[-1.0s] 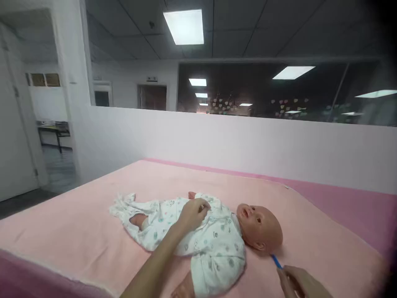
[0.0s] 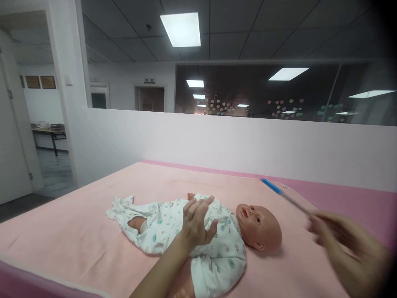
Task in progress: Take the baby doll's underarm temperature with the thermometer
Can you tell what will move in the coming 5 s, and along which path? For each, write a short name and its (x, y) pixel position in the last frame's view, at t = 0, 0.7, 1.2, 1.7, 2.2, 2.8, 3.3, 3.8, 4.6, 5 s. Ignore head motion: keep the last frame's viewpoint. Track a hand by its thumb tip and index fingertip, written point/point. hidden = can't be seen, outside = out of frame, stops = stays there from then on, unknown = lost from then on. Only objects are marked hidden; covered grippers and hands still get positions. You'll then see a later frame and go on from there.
clear thermometer with blue tip: (287, 198) (220, 204) (219, 205) (223, 215) (239, 201) (265, 179) (272, 230) (305, 277) (296, 280) (296, 280)
left hand: (213, 218)/(211, 204) (204, 205)/(210, 198) (207, 207)/(209, 204) (214, 217)/(216, 211) (205, 204)/(207, 200) (203, 203)/(204, 206) (207, 204)/(205, 213) (228, 222)/(228, 214) (224, 210)/(226, 214) (227, 209)/(228, 213)
right hand: (286, 214)/(285, 209) (232, 205)/(229, 207) (237, 204)/(231, 203) (227, 199)/(230, 212) (309, 131)/(304, 152) (257, 161)/(259, 182) (274, 215)/(282, 232) (309, 289)/(297, 278) (229, 216)/(220, 206) (230, 218)/(225, 213)

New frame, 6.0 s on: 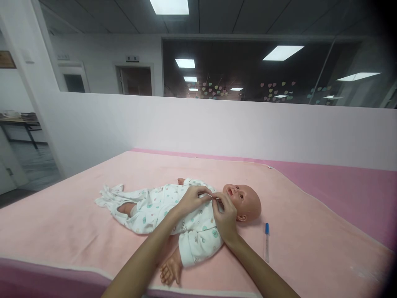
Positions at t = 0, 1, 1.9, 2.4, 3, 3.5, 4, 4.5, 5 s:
left hand: (211, 197)/(215, 197) (197, 201)/(197, 195) (197, 196)/(195, 192) (195, 200)/(196, 188) (189, 193)/(190, 181) (180, 205)/(185, 192) (180, 202)/(183, 190) (179, 201)/(181, 192) (180, 201)/(181, 197)
right hand: (216, 200)/(212, 198) (200, 202)/(194, 195) (200, 200)/(196, 199) (200, 199)/(196, 197) (202, 200)/(197, 199) (181, 207)/(177, 204) (180, 204)/(179, 203) stops

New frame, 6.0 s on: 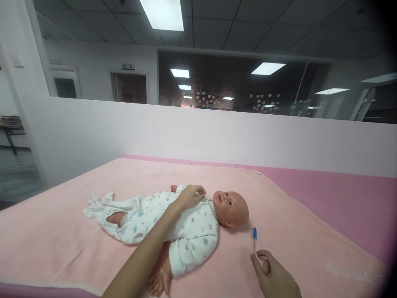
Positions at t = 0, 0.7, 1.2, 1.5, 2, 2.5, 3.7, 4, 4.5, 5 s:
clear thermometer with blue tip: (255, 246) (232, 210) (218, 189) (213, 180) (207, 191) hidden hidden hidden hidden hidden
left hand: (202, 194)/(206, 195) (207, 206)/(206, 206) (205, 209)/(205, 206) (195, 192)/(199, 192) (197, 190)/(197, 184) (198, 190)/(199, 184) (186, 189)/(189, 186) (182, 196)/(187, 182) (188, 198)/(191, 191) (187, 195)/(188, 194)

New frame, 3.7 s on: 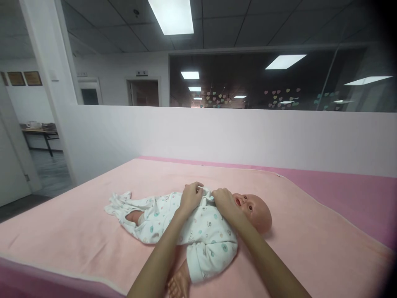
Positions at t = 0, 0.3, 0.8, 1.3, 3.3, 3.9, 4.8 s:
left hand: (202, 189)/(204, 187) (197, 196)/(202, 182) (203, 198)/(206, 191) (203, 195)/(203, 195) stops
right hand: (216, 199)/(216, 201) (220, 201)/(215, 205) (229, 210)/(221, 217) (206, 207)/(209, 211) (216, 184)/(209, 184) (247, 188)/(243, 192) (247, 190)/(240, 192)

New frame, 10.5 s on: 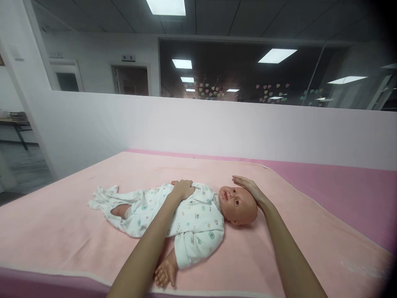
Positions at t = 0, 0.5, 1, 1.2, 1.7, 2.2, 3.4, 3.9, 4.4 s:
left hand: (193, 187)/(192, 189) (193, 187)/(192, 189) (193, 186)/(192, 189) (193, 187)/(192, 189) (193, 186)/(192, 189) (193, 186)/(192, 189) (207, 199)/(206, 194) (200, 182)/(200, 186) (203, 187)/(205, 188)
right hand: (236, 180)/(232, 179) (237, 179)/(231, 180) (236, 180)/(231, 186) (237, 180)/(231, 180) (236, 180)/(232, 186) (236, 180)/(232, 187) (248, 172)/(244, 172) (205, 197)/(200, 201) unknown

